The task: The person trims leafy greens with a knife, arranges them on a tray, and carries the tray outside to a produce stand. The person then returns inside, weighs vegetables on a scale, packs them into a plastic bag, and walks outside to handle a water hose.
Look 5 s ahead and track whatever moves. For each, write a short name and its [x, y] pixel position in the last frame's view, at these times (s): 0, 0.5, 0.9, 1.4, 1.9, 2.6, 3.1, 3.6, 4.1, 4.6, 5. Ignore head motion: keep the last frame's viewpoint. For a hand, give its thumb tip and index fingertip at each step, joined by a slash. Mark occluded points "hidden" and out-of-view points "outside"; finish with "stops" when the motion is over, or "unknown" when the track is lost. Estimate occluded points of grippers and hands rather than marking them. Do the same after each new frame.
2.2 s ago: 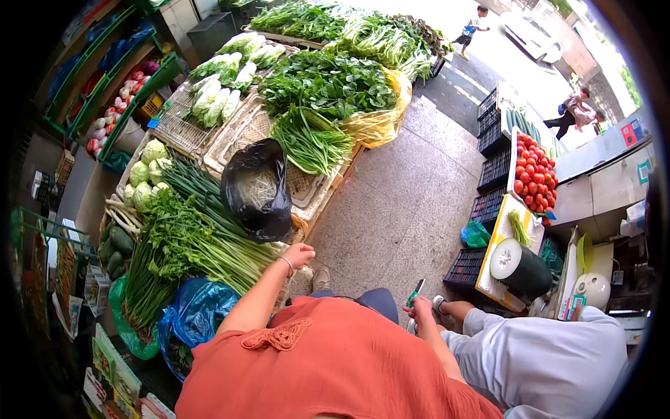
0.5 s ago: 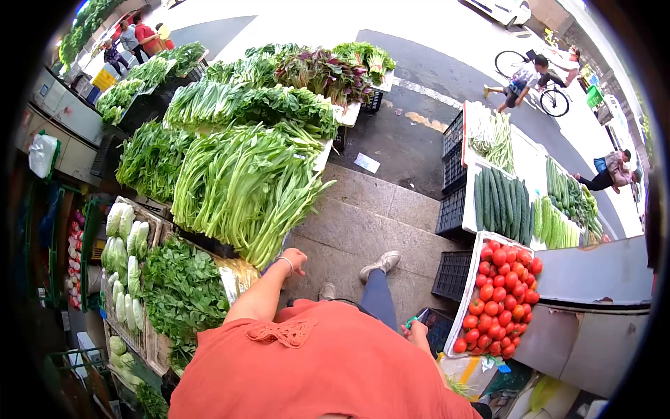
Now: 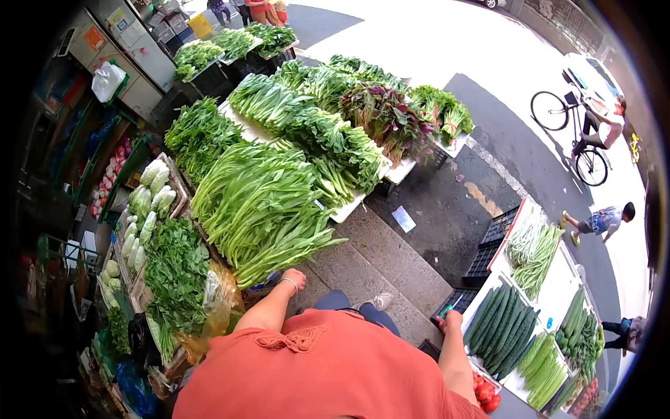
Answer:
small green-handled knife: [446, 310] [453, 278] [453, 311] [504, 268] [522, 213] [546, 144] [514, 100] [486, 72] [436, 46] [417, 34] [385, 22]
left hand: [306, 278]/[305, 278] [343, 236]/[342, 236] [390, 193]/[389, 193] [453, 190]/[452, 192] [457, 155]/[456, 156] [503, 124]/[503, 127] [482, 98]/[482, 99] [464, 88]/[464, 89] [444, 70]/[445, 69] [399, 46]/[399, 46] [379, 36]/[379, 37]
right hand: [445, 313]/[444, 312] [450, 282]/[449, 282] [452, 310]/[449, 312] [502, 268]/[499, 269] [522, 215]/[519, 215] [547, 143]/[546, 144] [514, 99]/[515, 102] [486, 73]/[488, 74] [436, 45]/[439, 47] [417, 34]/[418, 35] [386, 21]/[386, 23]

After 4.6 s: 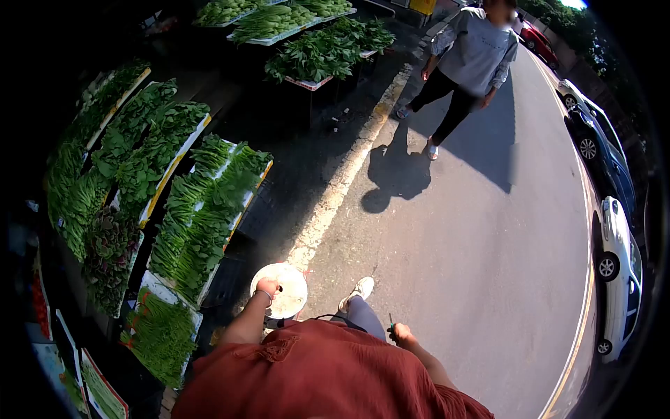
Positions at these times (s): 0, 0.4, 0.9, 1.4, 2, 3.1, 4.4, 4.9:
small green-handled knife: [392, 326] [429, 232] [398, 122] [434, 86] [441, 60] [390, 4] outside outside
left hand: [278, 285]/[278, 286] [319, 229]/[319, 230] [320, 121]/[318, 123] [368, 83]/[366, 85] [407, 39]/[406, 40] [375, 15]/[375, 17] outside outside
right hand: [392, 325]/[387, 329] [430, 232]/[424, 235] [399, 123]/[397, 126] [434, 85]/[430, 86] [441, 59]/[438, 60] [389, 4]/[388, 5] outside outside

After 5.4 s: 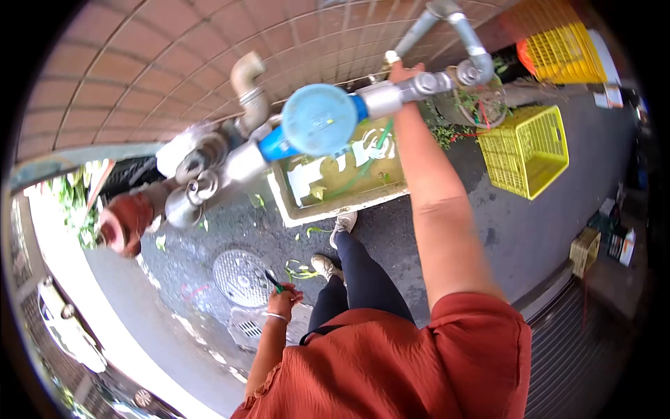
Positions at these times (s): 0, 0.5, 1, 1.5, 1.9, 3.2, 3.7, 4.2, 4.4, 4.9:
small green-handled knife: [274, 283] [294, 314] [309, 324] [311, 313] [310, 310] [324, 303] [323, 303] [281, 296] [239, 314] [269, 362]
green water hose: [379, 141] [379, 141] [379, 141] [379, 141] [379, 141] [379, 141] [378, 139] [332, 205] [299, 249] [281, 305]
left hand: [293, 296]/[292, 286] [309, 319]/[305, 312] [321, 324]/[317, 321] [324, 314]/[321, 310] [324, 312]/[320, 308] [335, 304]/[330, 301] [335, 300]/[329, 299] [297, 294]/[290, 298] [258, 311]/[258, 318] [291, 362]/[286, 369]
right hand: [398, 62]/[417, 66] [421, 72]/[431, 67] [412, 69]/[426, 60] [393, 72]/[420, 60] [427, 58]/[420, 58] [327, 184]/[323, 171] [302, 192]/[297, 181] [325, 251]/[319, 249] [307, 304]/[300, 301] [267, 285]/[266, 264]

